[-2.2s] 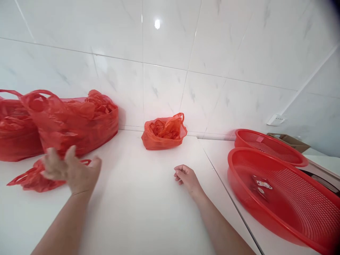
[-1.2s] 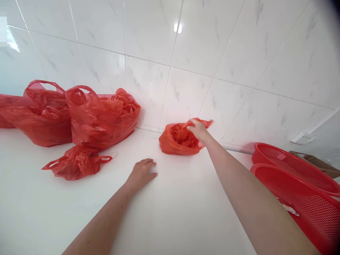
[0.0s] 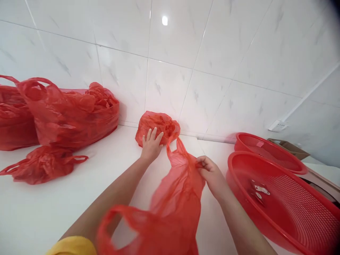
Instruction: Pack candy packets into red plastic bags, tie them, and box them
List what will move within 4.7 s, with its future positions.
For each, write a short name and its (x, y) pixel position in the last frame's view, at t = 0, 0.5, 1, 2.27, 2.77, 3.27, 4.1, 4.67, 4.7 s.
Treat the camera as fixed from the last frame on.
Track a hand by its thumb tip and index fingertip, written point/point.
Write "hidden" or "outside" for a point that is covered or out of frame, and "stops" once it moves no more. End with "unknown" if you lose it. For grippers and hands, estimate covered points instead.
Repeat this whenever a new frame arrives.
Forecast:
thin red plastic carrier bag: (173, 209) (190, 215) (182, 180) (165, 187) (170, 202) (164, 183) (165, 176) (163, 169) (163, 169)
large red plastic colander basket: (286, 200) (286, 200) (286, 200) (286, 200) (286, 200) (286, 200) (286, 200) (299, 210) (301, 211)
left hand: (162, 145)/(163, 136) (169, 185)/(173, 165) (158, 158)/(157, 160) (132, 177)/(134, 177) (156, 201)/(161, 192) unknown
right hand: (201, 171)/(199, 163) (190, 217)/(186, 216) (198, 219)/(202, 227) unknown

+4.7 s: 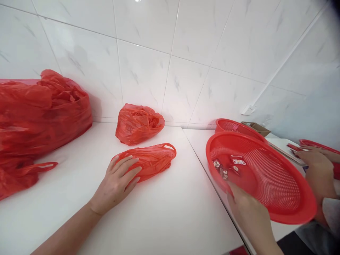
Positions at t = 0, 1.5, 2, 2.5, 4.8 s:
large red plastic colander basket: (259, 176) (238, 173) stops
white patterned candy packet: (239, 161) hidden hidden (227, 164) (145, 171)

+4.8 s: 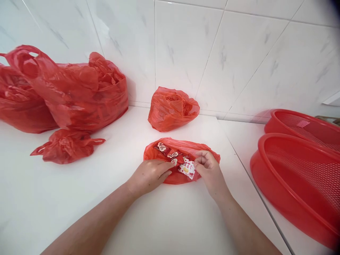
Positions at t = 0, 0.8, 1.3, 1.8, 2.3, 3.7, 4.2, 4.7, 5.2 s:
white patterned candy packet: (187, 168) (176, 167) (161, 152) (161, 150) (160, 150) (169, 168) stops
red candy packet with round emblem: hidden hidden (160, 168) (160, 168) hidden (164, 158) (165, 158) stops
right hand: (194, 163)/(195, 155) (186, 166)/(187, 158) (180, 173)/(176, 170) (168, 177)/(162, 168) (176, 172)/(170, 171) (177, 172)/(177, 178) (192, 165)/(185, 155) (190, 162)/(186, 155) (187, 162)/(183, 159)

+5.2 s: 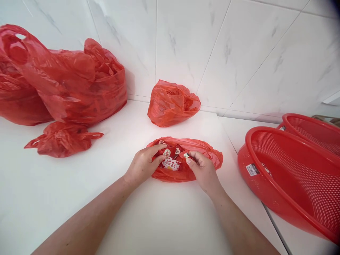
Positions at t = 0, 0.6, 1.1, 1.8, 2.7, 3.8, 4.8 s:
red candy packet with white label: (177, 151) (177, 151) (177, 151) (176, 152) (181, 153) (190, 157) (186, 159)
right hand: (188, 158)/(183, 155) (186, 159)/(185, 151) (187, 159)/(185, 153) (187, 157)/(179, 149) (189, 155)/(182, 149) (189, 159)/(191, 147) (190, 159)/(183, 153)

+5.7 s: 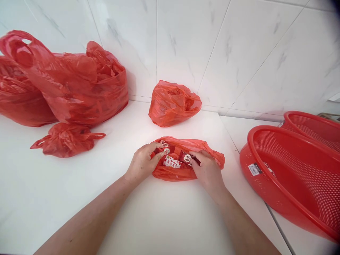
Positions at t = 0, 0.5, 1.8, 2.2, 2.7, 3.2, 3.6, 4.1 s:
red candy packet with white label: (164, 144) (164, 144) (164, 144) (166, 147) (162, 147) (163, 147) (174, 154) (177, 156)
red candy packet with round emblem: (166, 151) (169, 153) (190, 168) (190, 168) (190, 168) (185, 165) (185, 164) hidden
right hand: (194, 159)/(187, 154) (186, 164)/(184, 167) (197, 167)/(191, 171) (195, 159)/(189, 158) (196, 156)/(189, 147) (189, 163)/(183, 164) (186, 162)/(184, 170) (184, 163)/(179, 163)

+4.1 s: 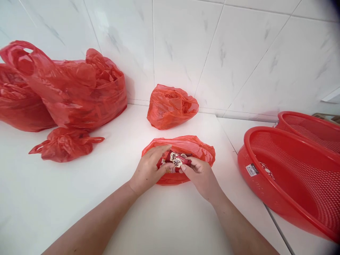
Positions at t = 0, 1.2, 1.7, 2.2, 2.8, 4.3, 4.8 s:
red candy packet with white label: (175, 159) (171, 156) (163, 153) (167, 156) (170, 157) stops
left hand: (172, 165)/(172, 147) (168, 161)/(170, 160) (159, 156)/(160, 158) (162, 156)/(164, 157) (160, 156)/(170, 150) stops
right hand: (182, 165)/(177, 165) (183, 164)/(181, 159) (186, 162)/(182, 160) (177, 183)/(174, 192) (181, 170)/(176, 171) (188, 162)/(183, 159) (190, 160)/(185, 154)

